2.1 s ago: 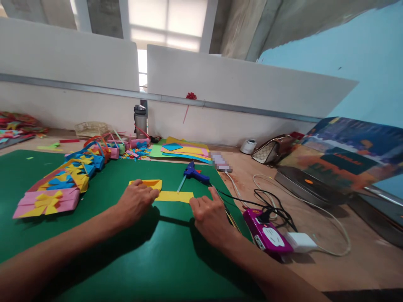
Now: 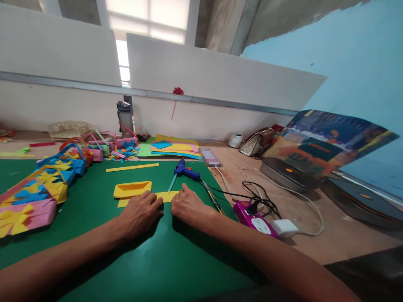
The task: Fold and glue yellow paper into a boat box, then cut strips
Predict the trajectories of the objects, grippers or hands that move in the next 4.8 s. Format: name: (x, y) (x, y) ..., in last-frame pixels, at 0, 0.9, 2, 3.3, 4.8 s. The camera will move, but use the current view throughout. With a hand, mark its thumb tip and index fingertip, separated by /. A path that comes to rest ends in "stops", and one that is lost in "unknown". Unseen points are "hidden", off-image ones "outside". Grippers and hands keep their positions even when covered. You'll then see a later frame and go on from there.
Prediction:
long yellow paper strip: (158, 197) (164, 223) (161, 223) (162, 219) (164, 220)
left hand: (160, 209)/(159, 207) (153, 220)/(150, 232) unknown
right hand: (178, 201)/(180, 206) (174, 224)/(176, 227) (184, 227)/(187, 232) (185, 217)/(188, 227) (190, 217)/(190, 226)

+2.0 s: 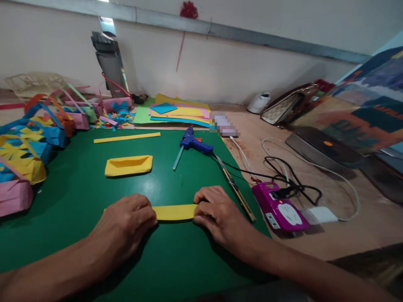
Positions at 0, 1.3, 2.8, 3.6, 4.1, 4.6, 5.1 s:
right hand: (194, 214)/(199, 221) (196, 202)/(200, 214) (202, 202)/(201, 213) (201, 205)/(201, 215) (199, 206)/(188, 203) (196, 220)/(184, 211) (221, 219)/(208, 211)

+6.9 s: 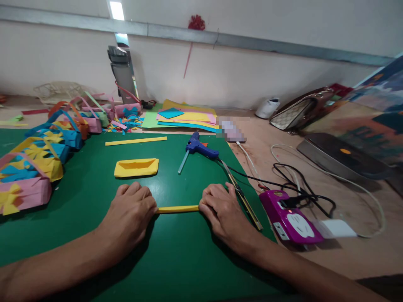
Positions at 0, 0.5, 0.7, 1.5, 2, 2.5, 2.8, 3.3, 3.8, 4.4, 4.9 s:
long yellow paper strip: (173, 210) (174, 209) (173, 209) (170, 209) (167, 210) (166, 212) (178, 212) (184, 215) (180, 212) stops
left hand: (155, 201)/(151, 213) (156, 201)/(149, 210) (157, 200)/(150, 212) (156, 201)/(155, 205) (155, 202)/(152, 209) (154, 204)/(149, 210) (170, 207)/(163, 215) (152, 223)/(158, 220) (138, 209)/(143, 200) (141, 213)/(149, 214) (136, 217)/(147, 215)
right hand: (202, 201)/(203, 212) (202, 199)/(206, 209) (203, 199)/(206, 208) (197, 203)/(186, 197) (187, 216)/(177, 207) (233, 211)/(221, 207) (193, 212)/(185, 208) (188, 214)/(187, 220) (186, 215)/(181, 217) (184, 212)/(181, 217) (185, 216)/(181, 216)

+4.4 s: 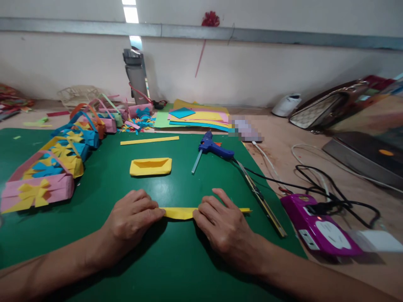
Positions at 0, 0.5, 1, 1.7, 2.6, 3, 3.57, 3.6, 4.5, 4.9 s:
left hand: (158, 213)/(165, 215) (153, 217)/(163, 216) (155, 219)/(164, 218) (161, 232)/(169, 219) (157, 234)/(158, 214) (158, 229)/(162, 217) (158, 219)/(162, 225) (158, 219)/(162, 225) (156, 208)/(155, 218) (157, 208)/(153, 218)
right hand: (201, 215)/(197, 219) (203, 219)/(196, 218) (203, 221)/(197, 222) (200, 225)/(190, 221) (201, 225)/(191, 222) (201, 223)/(192, 216) (195, 211)/(194, 225) (195, 211)/(193, 225) (187, 206)/(189, 219) (188, 208)/(189, 218)

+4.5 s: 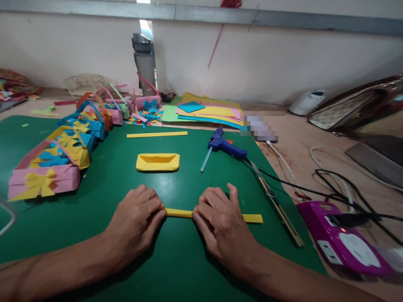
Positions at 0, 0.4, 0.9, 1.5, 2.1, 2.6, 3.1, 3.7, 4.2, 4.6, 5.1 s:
long yellow paper strip: (207, 216) (206, 215) (206, 221) (210, 231) (194, 215) (193, 214) (194, 213) (193, 213) (190, 205) stops
left hand: (164, 206)/(161, 216) (164, 207)/(160, 216) (156, 233)/(163, 235) (145, 251)/(166, 235) (161, 214)/(157, 222) (161, 208)/(154, 219) (160, 207)/(154, 218) (159, 207)/(156, 217) (154, 203)/(149, 212) (156, 201)/(150, 210) (152, 200)/(150, 208)
right hand: (197, 207)/(198, 220) (197, 209)/(198, 219) (207, 231)/(197, 230) (215, 263)/(201, 250) (195, 211)/(199, 219) (195, 208)/(200, 218) (196, 205)/(200, 216) (202, 207)/(197, 208) (211, 206)/(207, 214) (204, 214)/(194, 204) (198, 215)/(193, 209)

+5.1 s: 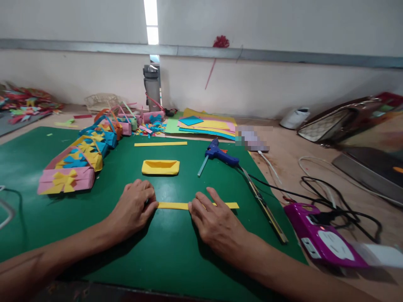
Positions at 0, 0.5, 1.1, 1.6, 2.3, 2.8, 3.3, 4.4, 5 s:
long yellow paper strip: (188, 206) (190, 206) (188, 206) (191, 194) (207, 205) (202, 178) (199, 179) (201, 226) (204, 238)
left hand: (155, 199)/(153, 206) (164, 202)/(184, 197) (144, 212)/(159, 202) (158, 197)/(159, 196) (217, 181)/(216, 186) (201, 154)/(211, 161) (204, 139)/(206, 155) (228, 207)/(221, 223) (236, 211)/(230, 222)
right hand: (194, 212)/(190, 208) (195, 215)/(189, 209) (195, 215)/(193, 214) (208, 198)/(203, 201) (204, 198)/(205, 207) (203, 204)/(199, 213) (197, 220)/(195, 231) (228, 178)/(213, 189) (230, 176)/(212, 195)

